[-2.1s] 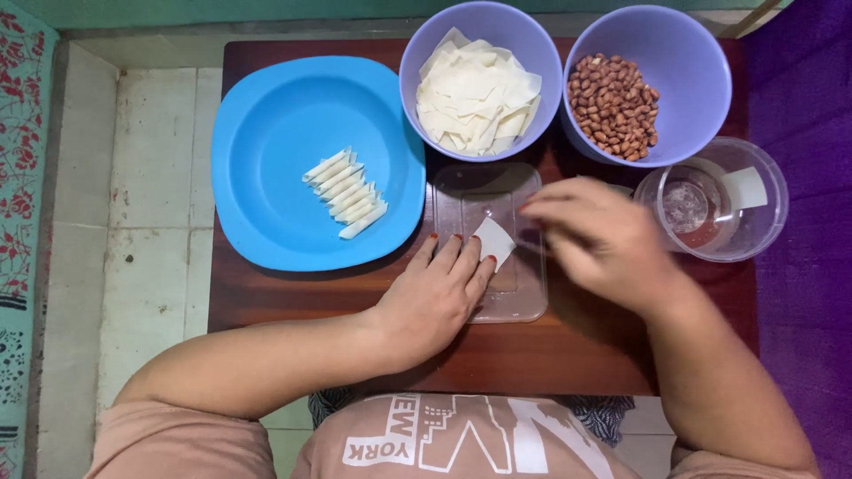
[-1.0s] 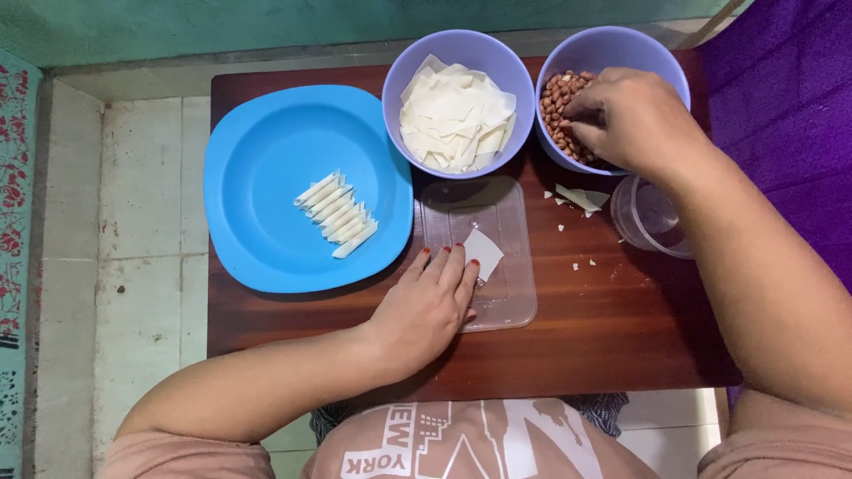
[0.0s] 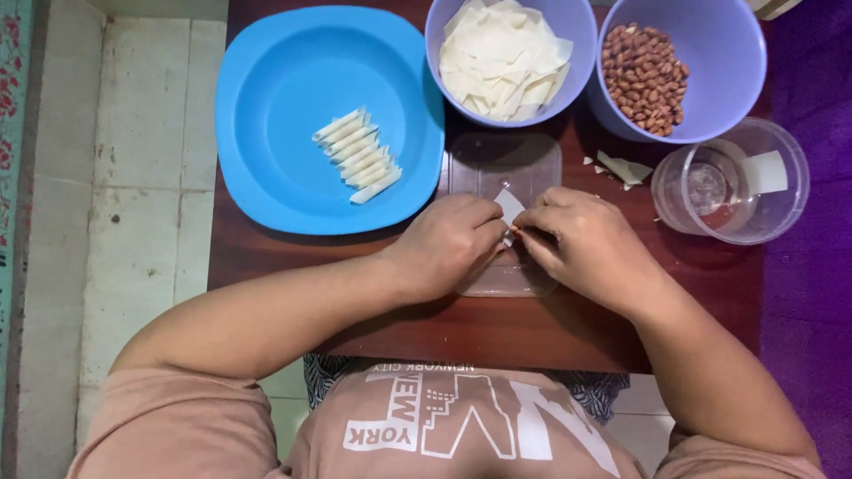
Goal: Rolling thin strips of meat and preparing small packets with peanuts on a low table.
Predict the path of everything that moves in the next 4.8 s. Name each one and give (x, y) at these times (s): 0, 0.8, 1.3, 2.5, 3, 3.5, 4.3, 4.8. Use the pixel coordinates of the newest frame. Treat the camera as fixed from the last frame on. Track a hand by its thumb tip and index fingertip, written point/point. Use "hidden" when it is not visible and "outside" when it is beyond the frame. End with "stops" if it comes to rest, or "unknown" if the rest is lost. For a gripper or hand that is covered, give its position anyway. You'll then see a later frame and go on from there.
right hand: (528, 238)/(521, 222) (522, 241)/(519, 231) (523, 244)/(522, 236) (520, 235)/(527, 231) (519, 235)/(539, 237) (541, 220)/(524, 223) (536, 231)/(533, 223) (519, 234)/(537, 232)

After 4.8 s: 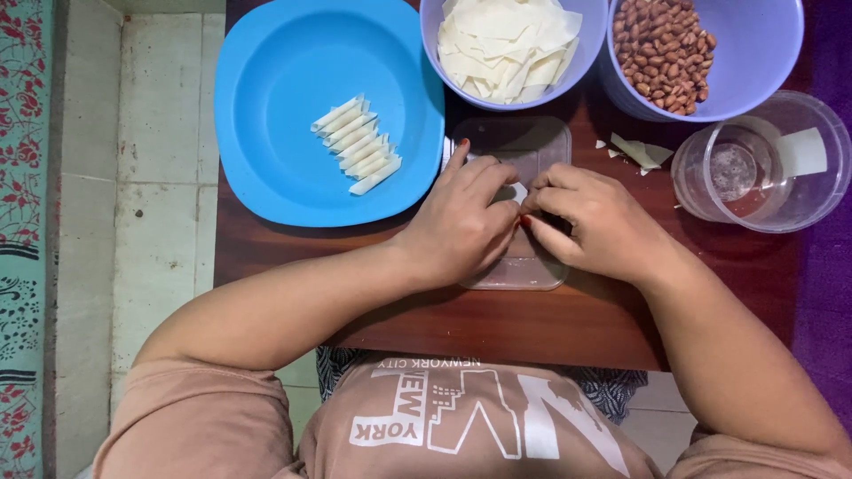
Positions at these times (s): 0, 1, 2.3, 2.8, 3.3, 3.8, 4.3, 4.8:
white pastry wrapper: (519, 198) (521, 204) (516, 197) (512, 198) (517, 203) (518, 205) (516, 204) (506, 214)
left hand: (515, 216)/(514, 205) (514, 213)/(513, 199) (517, 209)/(512, 193) (515, 204)/(504, 195) (514, 197)/(503, 193) (512, 202)/(505, 194) (514, 197)/(502, 193) (516, 221)/(509, 213)
right hand: (527, 223)/(546, 221) (539, 218)/(535, 203) (531, 213)/(532, 202) (530, 215)/(526, 199) (525, 213)/(522, 194) (523, 216)/(520, 197) (523, 214)/(520, 199) (526, 213)/(523, 206)

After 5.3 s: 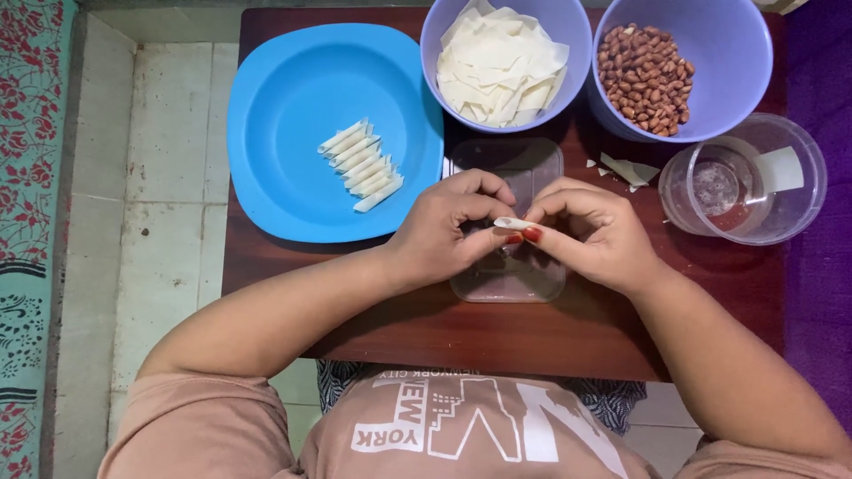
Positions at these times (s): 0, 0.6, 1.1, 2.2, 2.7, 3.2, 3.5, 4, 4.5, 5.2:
white pastry wrapper: (514, 224) (511, 241) (510, 239) (341, 119) (347, 126) (347, 126) (347, 127) hidden hidden hidden
left hand: (517, 234)/(514, 232) (504, 253)/(515, 250) (504, 250)/(508, 241) (325, 124)/(330, 113) (331, 133)/(335, 121) (330, 128)/(335, 117) (332, 127)/(336, 117) (361, 104)/(364, 92) (461, 83)/(462, 89) (467, 59)/(467, 57)
right hand: (527, 235)/(527, 231) (522, 241)/(525, 237) (524, 234)/(520, 231) (525, 227)/(523, 206) (525, 228)/(519, 210) stops

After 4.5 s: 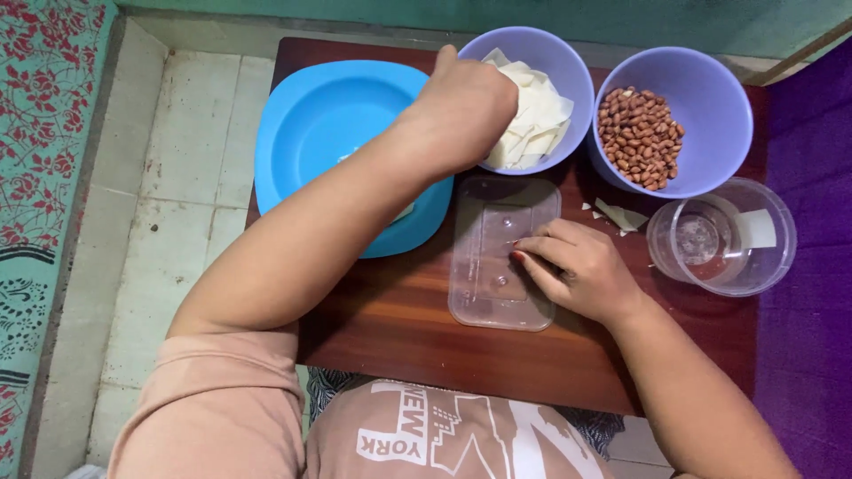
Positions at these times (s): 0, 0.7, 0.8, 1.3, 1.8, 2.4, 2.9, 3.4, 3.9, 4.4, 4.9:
white pastry wrapper: hidden (510, 99) (515, 134) (510, 265) (514, 249) stops
left hand: (480, 118)/(481, 123) (492, 99)/(493, 98) (494, 130)/(491, 128) (488, 255)/(495, 251) (513, 291)/(525, 270) (524, 330)/(508, 266) (498, 299)/(515, 265) (496, 304)/(512, 261) (496, 303)/(513, 262) (502, 305)/(518, 269) (503, 302)/(521, 268)
right hand: (524, 255)/(523, 247) (529, 252)/(526, 243) (533, 246)/(529, 234) (531, 257)/(526, 230) (553, 231)/(532, 222) (561, 244)/(533, 247) (579, 251)/(549, 241) (724, 166)/(706, 132) (650, 160)/(633, 118) (734, 129)/(703, 106) (710, 145)/(694, 126)

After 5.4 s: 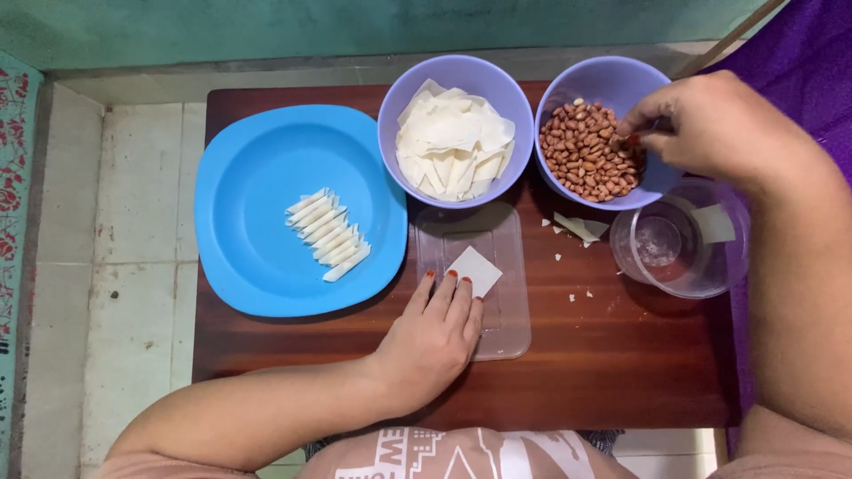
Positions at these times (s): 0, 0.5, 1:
right hand: (660, 145)/(633, 125) (626, 171)/(612, 153) (616, 169)/(601, 148)

